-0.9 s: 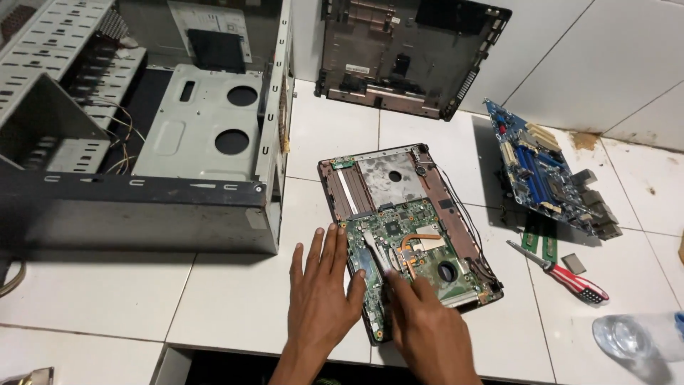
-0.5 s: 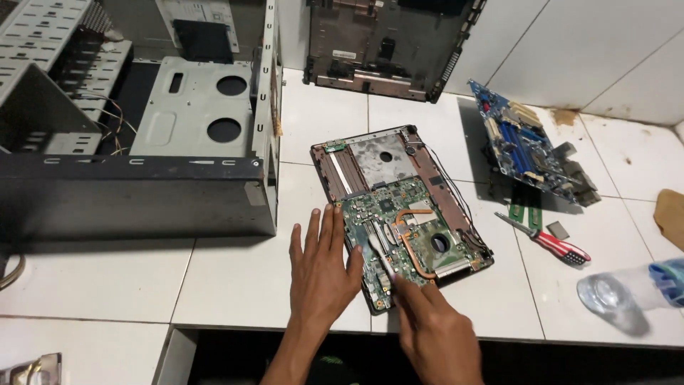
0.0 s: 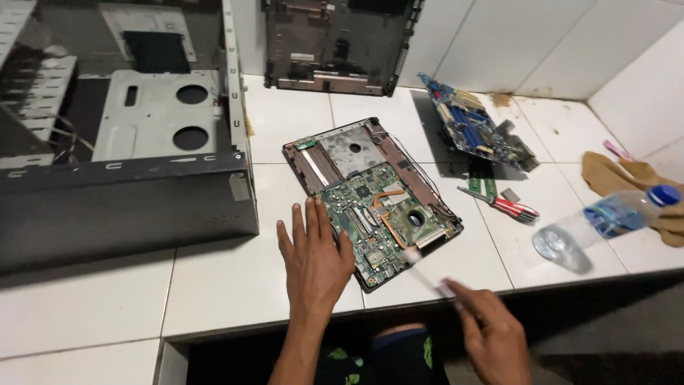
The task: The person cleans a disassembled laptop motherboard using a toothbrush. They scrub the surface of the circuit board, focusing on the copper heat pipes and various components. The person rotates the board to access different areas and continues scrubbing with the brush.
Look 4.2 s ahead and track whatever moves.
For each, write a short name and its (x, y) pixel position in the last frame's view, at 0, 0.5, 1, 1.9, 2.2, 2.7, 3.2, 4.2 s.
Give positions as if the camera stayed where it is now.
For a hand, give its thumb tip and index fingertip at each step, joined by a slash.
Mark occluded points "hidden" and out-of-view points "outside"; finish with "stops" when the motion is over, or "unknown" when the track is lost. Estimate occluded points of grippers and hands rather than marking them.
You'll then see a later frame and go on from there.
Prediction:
white toothbrush: (432, 282) (431, 285) (432, 280) (379, 285) (359, 240) (376, 242) (355, 210) (387, 225)
right hand: (460, 308)/(448, 281) (456, 310)/(443, 286) (457, 302)/(448, 281) (404, 321)/(395, 288) (384, 290)/(366, 250) (399, 284)/(385, 251) (376, 240)/(361, 218) (407, 257)/(397, 235)

